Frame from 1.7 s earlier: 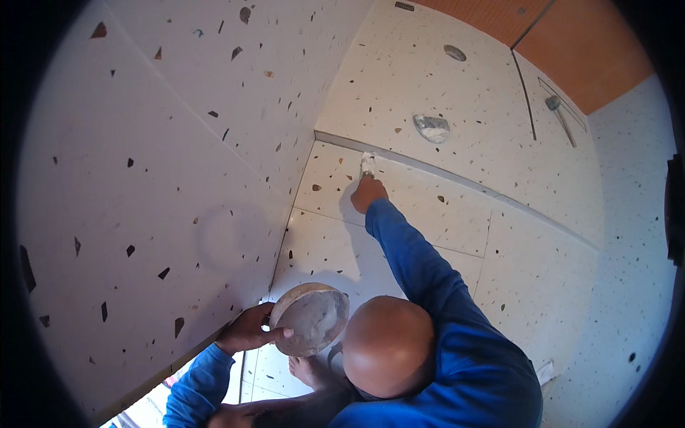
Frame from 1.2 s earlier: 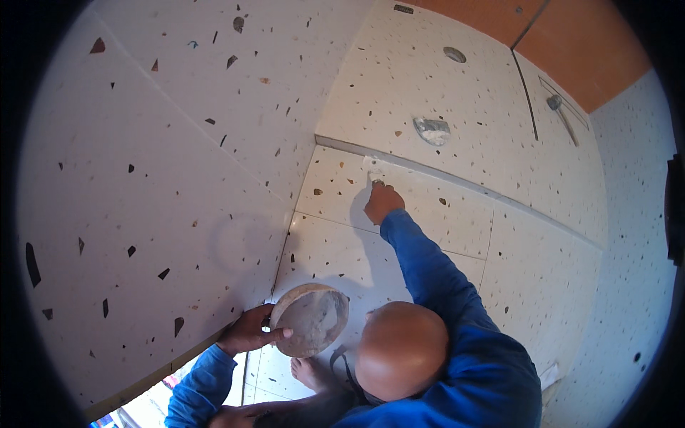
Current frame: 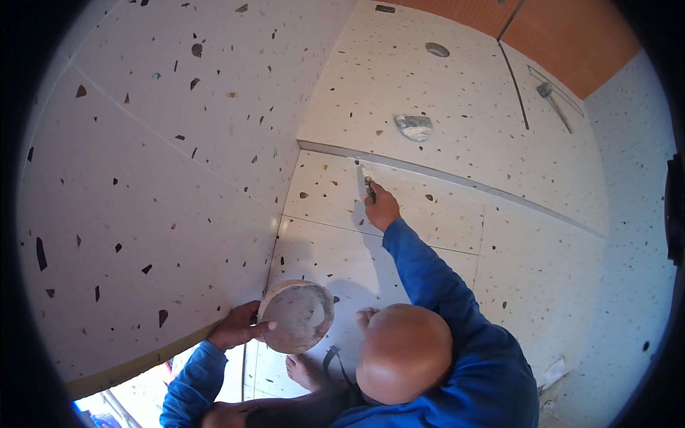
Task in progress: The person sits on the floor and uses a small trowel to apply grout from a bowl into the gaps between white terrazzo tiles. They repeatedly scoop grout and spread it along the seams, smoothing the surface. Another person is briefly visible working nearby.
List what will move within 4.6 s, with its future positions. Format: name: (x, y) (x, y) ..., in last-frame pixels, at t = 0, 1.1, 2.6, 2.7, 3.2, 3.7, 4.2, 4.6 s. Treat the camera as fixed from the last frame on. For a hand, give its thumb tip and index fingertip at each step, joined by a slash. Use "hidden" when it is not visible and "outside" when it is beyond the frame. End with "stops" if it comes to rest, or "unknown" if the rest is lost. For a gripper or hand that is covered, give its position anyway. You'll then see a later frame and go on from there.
small trowel with teal handle: (368, 184) (372, 179) (420, 180) (431, 184) (469, 194) (458, 219) (359, 195) (337, 188)
right hand: (367, 198)/(372, 186) (364, 194)/(372, 188) (430, 188)/(424, 181) (441, 190)/(435, 185) (480, 201)/(472, 196) (461, 230)/(459, 219) (355, 209)/(359, 196) (332, 204)/(342, 185)

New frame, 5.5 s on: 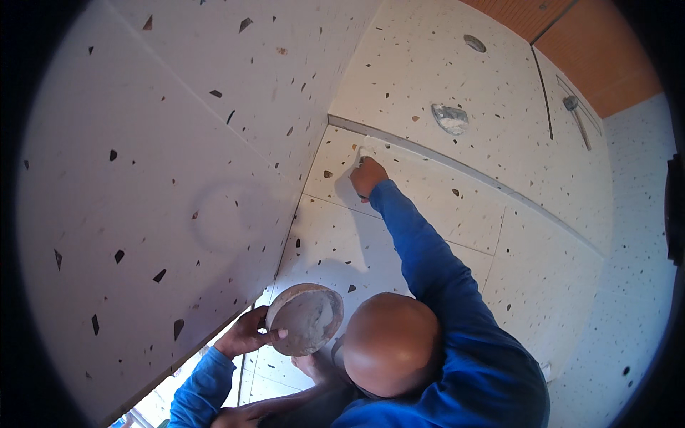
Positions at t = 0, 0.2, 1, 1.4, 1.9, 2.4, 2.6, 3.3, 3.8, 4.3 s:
round grout bowl: (305, 319) (310, 314) (321, 280) (322, 283) (325, 289) (313, 298) (313, 302) (306, 306) (309, 301) (305, 310)
small trowel with teal handle: (363, 160) (375, 151) (374, 287) (355, 308) (364, 316) (404, 221) (405, 196) (358, 152) (368, 150) (368, 153)
left hand: (287, 335)/(279, 314) (291, 331)/(283, 312) (298, 288)/(298, 274) (304, 292)/(300, 275) (306, 297)/(300, 280) (296, 304)/(289, 294) (298, 310)/(289, 300) (290, 320)/(287, 307) (291, 315)/(289, 300) (286, 325)/(283, 310)
right hand: (356, 168)/(362, 165) (367, 163)/(373, 160) (386, 295)/(372, 283) (361, 316)/(345, 303) (372, 322)/(355, 315) (426, 231)/(402, 218) (406, 201)/(400, 184) (338, 168)/(358, 155) (359, 164)/(368, 157) (381, 165)/(374, 153)

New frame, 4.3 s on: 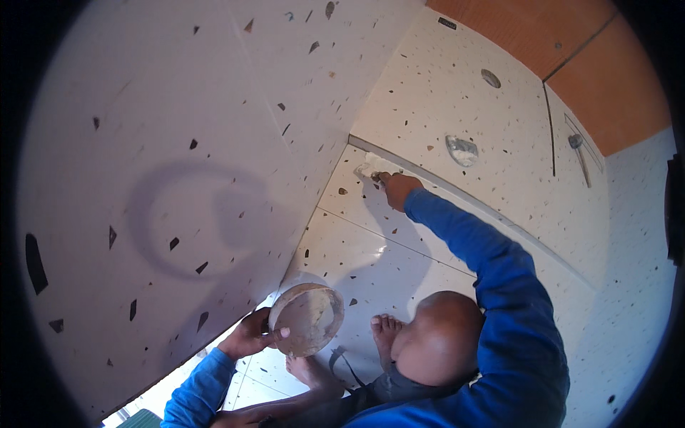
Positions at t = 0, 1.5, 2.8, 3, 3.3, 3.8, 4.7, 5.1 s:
round grout bowl: (306, 319) (306, 325) (322, 330) (308, 325) (307, 325) (304, 323) stops
small trowel with teal handle: (378, 177) (379, 182) (399, 180) (397, 171) (424, 180) (359, 170) (348, 174) (369, 159)
left hand: (288, 331)/(283, 317) (290, 339)/(282, 325) (309, 342)/(295, 323) (290, 340)/(281, 316) stops
right hand: (389, 190)/(383, 177) (374, 195)/(382, 179) (391, 178)/(399, 172) (398, 180)/(407, 175) (433, 186)/(430, 185) (352, 184)/(362, 166) (346, 186)/(352, 178) (379, 166)/(378, 163)

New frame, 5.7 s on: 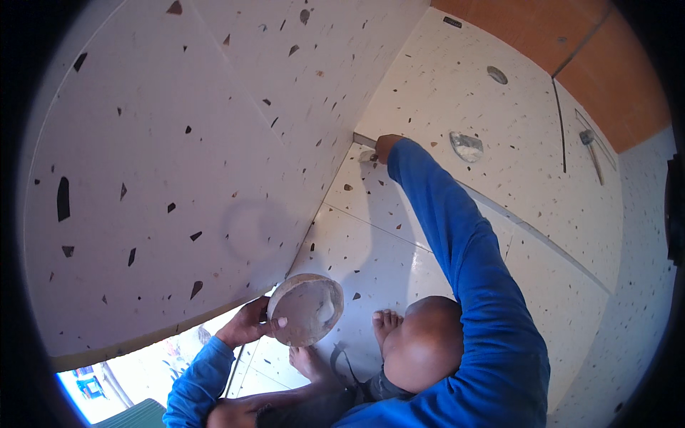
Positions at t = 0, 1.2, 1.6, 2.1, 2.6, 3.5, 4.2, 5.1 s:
small trowel with teal handle: (375, 157) (360, 159) (402, 171) (455, 195) (468, 205) (424, 200) (416, 198) (414, 193)
right hand: (382, 157)/(382, 155) (372, 167)/(369, 162) (412, 176)/(411, 171) (467, 200)/(458, 196) (474, 216)/(469, 205) (417, 209)/(420, 204) (412, 206)/(415, 205) (403, 202)/(409, 199)

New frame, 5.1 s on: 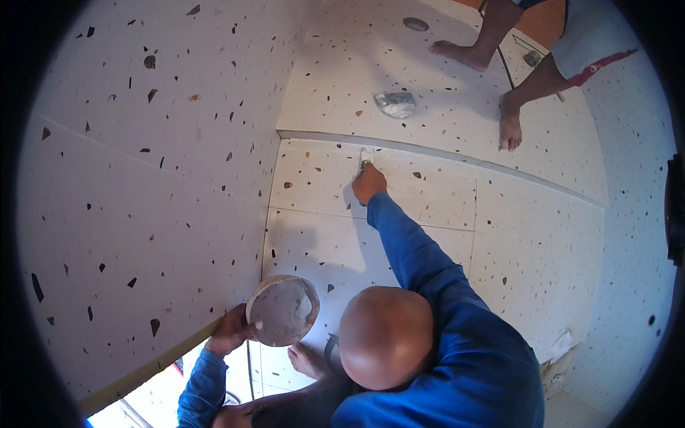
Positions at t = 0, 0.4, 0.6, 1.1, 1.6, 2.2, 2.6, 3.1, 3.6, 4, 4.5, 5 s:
round grout bowl: (283, 310) (282, 311) (282, 312) (282, 311) (282, 311) (282, 310) (282, 310) (282, 303) (297, 278) (294, 275) (297, 280) (289, 282)
small trowel with teal handle: (365, 164) (351, 163) (351, 169) (356, 151) (414, 154) (366, 155) (437, 159) (443, 223) (476, 115) (398, 157) (385, 129) (452, 156)
left hand: (261, 326)/(259, 309) (262, 328)/(259, 310) (261, 329)/(259, 312) (264, 327)/(262, 309) (263, 327)/(262, 309) (263, 326)/(260, 310) (264, 326)/(260, 308) (262, 319)/(258, 299) (271, 300)/(266, 274) (266, 298)/(266, 274) (268, 296)/(268, 278) (269, 298)/(268, 285)
right hand: (357, 176)/(363, 171) (347, 170)/(352, 169) (346, 178)/(351, 174) (367, 155)/(366, 151) (423, 156)/(420, 152) (385, 154)/(377, 152) (451, 159)/(441, 157) (437, 233)/(438, 216) (476, 140)/(467, 90) (383, 187)/(390, 123) (371, 154)/(379, 107) (453, 148)/(444, 119)

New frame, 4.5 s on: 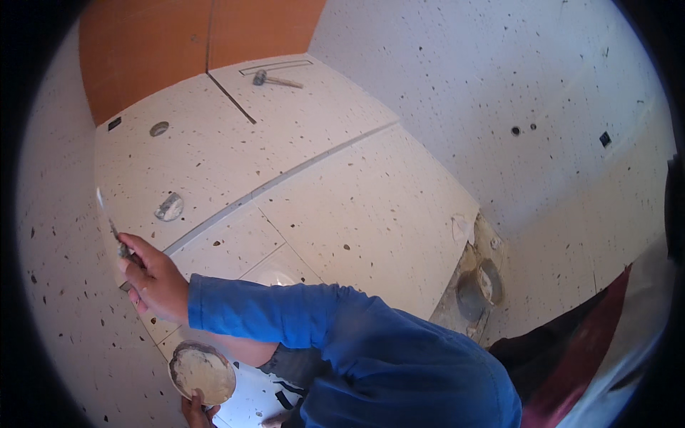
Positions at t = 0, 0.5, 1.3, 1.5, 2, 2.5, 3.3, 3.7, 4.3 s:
round grout bowl: (202, 373) (200, 379) (204, 387) (209, 388) (206, 395) stops
small trowel with teal handle: (123, 247) (155, 232) (160, 302) (165, 308) (166, 313) (169, 308) stops
left hand: (195, 397)/(190, 388) (197, 398)/(194, 393) (206, 399)/(201, 395) (210, 401)/(206, 399) (208, 405)/(202, 402) (211, 407)/(198, 398) stops
right hand: (120, 264)/(118, 238) (145, 231)/(145, 216) (154, 307)/(156, 301) (160, 311)/(160, 305) (155, 312)/(156, 306) (156, 306)/(155, 299) stops

